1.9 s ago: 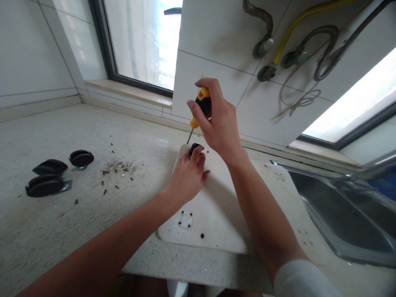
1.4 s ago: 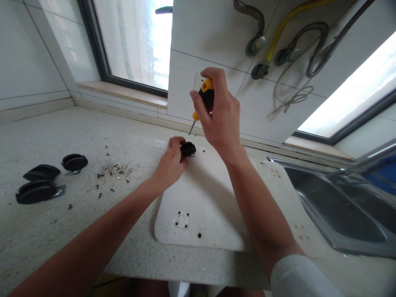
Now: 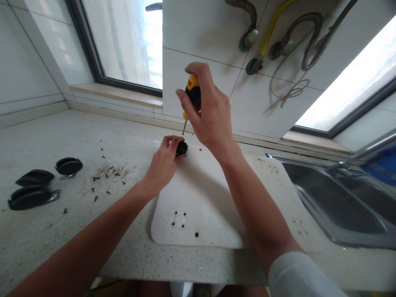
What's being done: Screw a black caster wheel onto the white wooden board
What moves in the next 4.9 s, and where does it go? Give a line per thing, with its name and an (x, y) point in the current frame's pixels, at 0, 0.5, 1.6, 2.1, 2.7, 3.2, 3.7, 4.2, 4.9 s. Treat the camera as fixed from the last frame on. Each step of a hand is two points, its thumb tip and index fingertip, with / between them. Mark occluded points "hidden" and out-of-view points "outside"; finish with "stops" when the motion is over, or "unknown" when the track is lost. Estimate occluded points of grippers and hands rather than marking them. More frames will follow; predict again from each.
left hand: (175, 153)/(183, 141) (177, 152)/(183, 140) (179, 153)/(183, 139) (180, 153)/(183, 140) (180, 154)/(186, 143) (178, 155)/(188, 146) (185, 158)/(191, 147) (179, 152)/(188, 144) (185, 155)/(186, 146)
right hand: (179, 90)/(183, 76) (178, 90)/(181, 77) (175, 91)/(178, 76) (175, 91)/(178, 77) (172, 92)/(177, 77) (173, 93)/(176, 79) (173, 95)/(173, 79) (174, 93)/(174, 74) (174, 93)/(177, 81)

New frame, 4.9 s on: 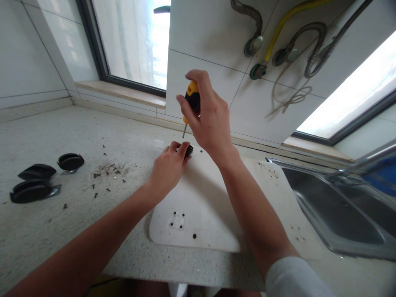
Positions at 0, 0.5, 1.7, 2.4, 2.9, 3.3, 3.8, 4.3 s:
yellow and black screwdriver: (190, 106) (188, 108) (184, 111) (186, 111) (185, 110) stops
small dark screw: (183, 137) (180, 138) (174, 142) (176, 147) stops
left hand: (186, 156)/(187, 147) (185, 160)/(196, 149) (191, 168)/(199, 154) (191, 168)/(197, 154) (194, 168)/(196, 152) (193, 167)/(196, 150) (201, 172)/(197, 154) (201, 172)/(196, 153)
right hand: (178, 95)/(183, 83) (177, 96)/(180, 84) (171, 102)/(174, 89) (174, 104)/(180, 89) (173, 104)/(177, 84) (174, 101)/(178, 75) (171, 102)/(176, 79) (170, 103)/(175, 81)

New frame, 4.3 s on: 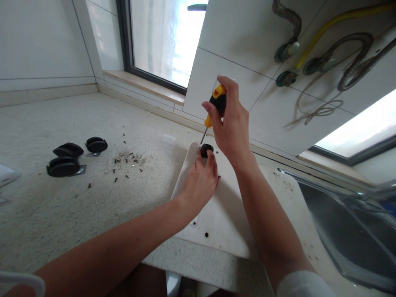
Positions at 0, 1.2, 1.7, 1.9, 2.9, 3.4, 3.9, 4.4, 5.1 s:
yellow and black screwdriver: (214, 109) (214, 110) (215, 110) (215, 110) (215, 117) (211, 115) (214, 116) stops
right hand: (205, 101)/(212, 80) (206, 102)/(214, 75) (208, 101)/(218, 73) (208, 101)/(218, 74) (203, 104)/(210, 97) (203, 109)/(200, 93) (209, 103)/(207, 94) (210, 104)/(206, 94) (216, 99)/(209, 89)

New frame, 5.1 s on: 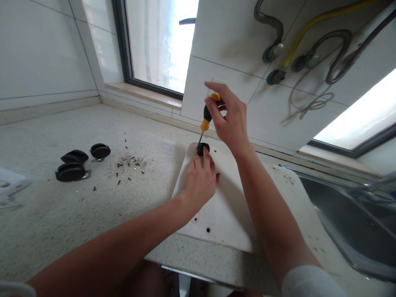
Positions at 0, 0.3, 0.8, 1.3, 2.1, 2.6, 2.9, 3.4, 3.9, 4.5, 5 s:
right hand: (207, 99)/(201, 91) (203, 103)/(200, 88) (205, 105)/(202, 94) (207, 109)/(203, 93) (206, 115)/(203, 97) (204, 113)/(201, 91) (201, 113)/(200, 96) (201, 111)/(200, 94) stops

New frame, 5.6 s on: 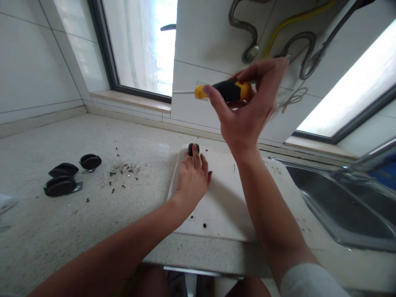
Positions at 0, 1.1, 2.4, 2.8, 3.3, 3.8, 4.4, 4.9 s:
yellow and black screwdriver: (218, 91) (219, 150) (220, 150) (217, 151) (208, 157) (209, 157) (210, 156) (216, 151)
small dark screw: hidden hidden hidden (161, 131) (173, 140) (174, 140) (175, 139) (186, 127)
left hand: (206, 171)/(201, 155) (135, 153)/(133, 154) (119, 153)/(120, 155) (160, 135)/(159, 131) (175, 142)/(171, 136) (176, 142)/(171, 136) (180, 140)/(174, 136) (190, 129)/(184, 125)
right hand: (208, 87)/(231, 70) (219, 153)/(218, 150) (220, 153)/(221, 149) (219, 154)/(217, 150) (213, 162)/(212, 157) (214, 161)/(212, 157) (214, 162)/(213, 155) (222, 155)/(219, 152)

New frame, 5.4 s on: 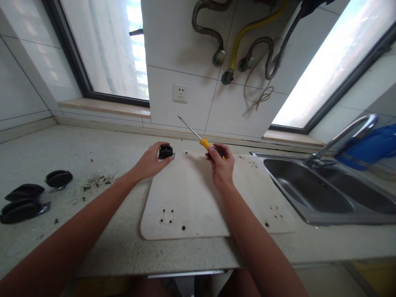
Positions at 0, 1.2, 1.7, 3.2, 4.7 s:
yellow and black screwdriver: (205, 143) (182, 122) (179, 122) (178, 127) (177, 125)
small dark screw: (179, 117) (176, 156) stops
right hand: (208, 146)/(213, 145) (174, 113)/(178, 113) (171, 115)/(174, 110) (168, 109)/(171, 108) (172, 109)/(170, 105)

